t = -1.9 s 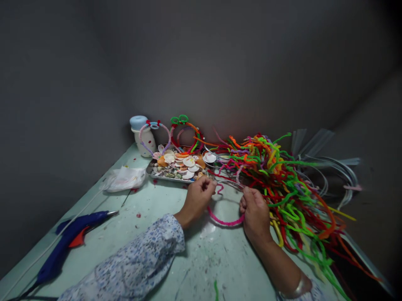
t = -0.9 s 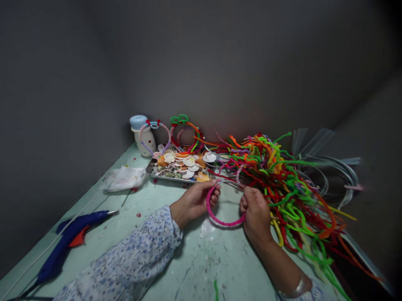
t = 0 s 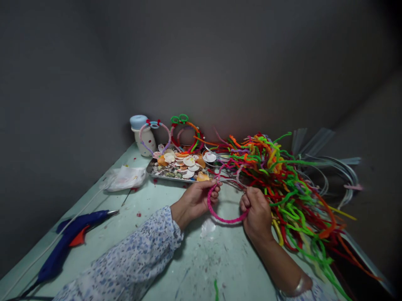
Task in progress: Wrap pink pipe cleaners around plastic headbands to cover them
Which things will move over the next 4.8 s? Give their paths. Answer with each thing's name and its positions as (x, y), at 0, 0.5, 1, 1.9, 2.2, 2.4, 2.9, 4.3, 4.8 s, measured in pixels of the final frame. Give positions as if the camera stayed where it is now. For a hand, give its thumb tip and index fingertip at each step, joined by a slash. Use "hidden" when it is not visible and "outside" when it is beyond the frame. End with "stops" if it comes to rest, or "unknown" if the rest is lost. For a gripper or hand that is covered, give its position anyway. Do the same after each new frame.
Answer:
headband wrapped in pink pipe cleaner: (225, 221) (225, 219) (215, 227) (227, 225) (220, 206) (226, 196) (228, 188) (231, 204) (231, 206)
left hand: (216, 183)/(220, 184) (217, 182)/(218, 182) (219, 191)/(220, 193) (227, 201)/(225, 198) (223, 204)/(224, 200) (219, 203)/(223, 200) (221, 197)/(224, 195) (225, 204)/(227, 203) (228, 204)/(226, 205)
right hand: (249, 186)/(248, 194) (250, 186)/(248, 195) (253, 188)/(241, 190) (235, 198)/(236, 196) (228, 205)/(228, 201) (227, 206)/(227, 202) (232, 203)/(233, 197) (239, 205)/(231, 207) (238, 207)/(231, 208)

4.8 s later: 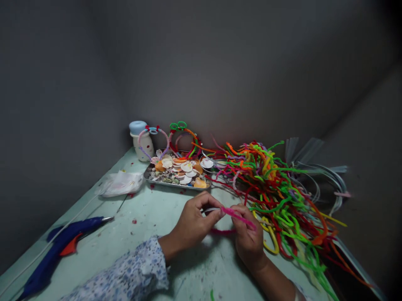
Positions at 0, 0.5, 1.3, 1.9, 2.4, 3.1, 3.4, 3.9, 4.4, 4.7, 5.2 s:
left hand: (224, 210)/(222, 212) (225, 211)/(221, 210) (224, 206)/(217, 215) (222, 203)/(217, 214) (219, 209)/(215, 215) (220, 207)/(226, 204) (220, 208)/(226, 204) (219, 207)/(225, 208) stops

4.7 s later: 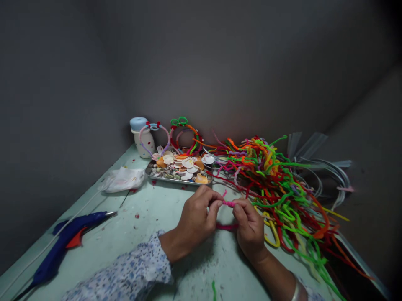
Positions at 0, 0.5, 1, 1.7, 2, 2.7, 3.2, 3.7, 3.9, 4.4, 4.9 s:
left hand: (220, 202)/(224, 204) (220, 200)/(224, 203) (221, 199)/(224, 205) (225, 200)/(221, 208) (224, 201)/(221, 209) (225, 199)/(219, 209) (218, 201)/(224, 201) (221, 203)/(222, 200) (221, 204)/(221, 202) (223, 205)/(220, 205) (229, 206)/(221, 204)

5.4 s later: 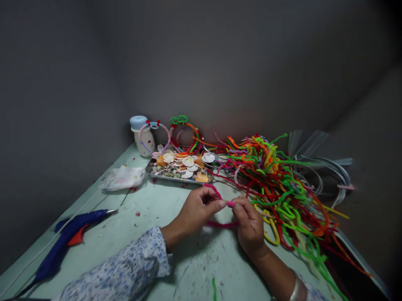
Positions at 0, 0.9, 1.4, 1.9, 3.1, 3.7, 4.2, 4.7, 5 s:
headband wrapped in pink pipe cleaner: (230, 204) (229, 203) (229, 204) (229, 204) (229, 203) (237, 196) stops
left hand: (228, 202)/(220, 202) (225, 196)/(220, 203) (224, 195)/(219, 208) (223, 195)/(218, 208) (222, 194)/(218, 205) (226, 196)/(234, 191) (221, 199)/(230, 191) stops
right hand: (237, 204)/(229, 208) (236, 204)/(229, 208) (236, 205)/(229, 209) (236, 205)/(229, 209) (237, 203)/(230, 207) (244, 197)/(237, 201) (242, 199)/(234, 201) stops

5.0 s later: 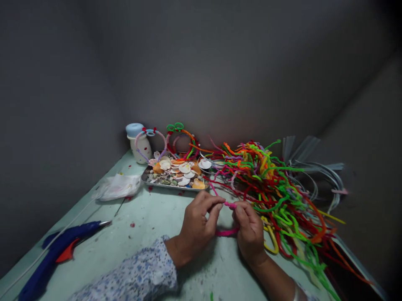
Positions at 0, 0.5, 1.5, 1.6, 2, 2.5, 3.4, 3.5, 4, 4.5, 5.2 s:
left hand: (220, 206)/(227, 201) (220, 204)/(225, 204) (220, 203)/(223, 207) (220, 202)/(223, 207) (220, 204)/(220, 210) (224, 204)/(220, 210) (226, 205)/(220, 213) (226, 205)/(221, 213) (226, 204)/(219, 212) (220, 208)/(223, 207) (220, 212)/(223, 208)

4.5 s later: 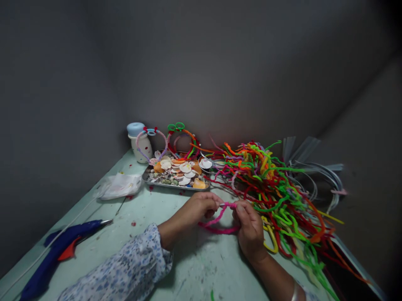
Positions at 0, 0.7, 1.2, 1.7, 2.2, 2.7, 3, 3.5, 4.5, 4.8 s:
headband wrapped in pink pipe cleaner: (231, 206) (231, 205) (231, 204) (231, 204) (231, 207) (231, 207) (231, 208) (231, 206) (234, 196) (235, 196)
left hand: (221, 207)/(224, 207) (221, 212)/(224, 207) (222, 204)/(223, 203) (225, 206)/(225, 204) (226, 205)/(223, 206) (228, 205)/(224, 204) (227, 204)/(223, 207) (227, 205)/(225, 202) (206, 185)/(203, 187) (206, 186)/(203, 187)
right hand: (239, 207)/(232, 210) (237, 205)/(232, 210) (238, 205)/(231, 210) (237, 205)/(231, 209) (237, 206)/(231, 211) (237, 207)/(232, 213) (237, 208)/(231, 214) (237, 206)/(231, 211) (240, 202)/(232, 202) (238, 202)/(232, 204)

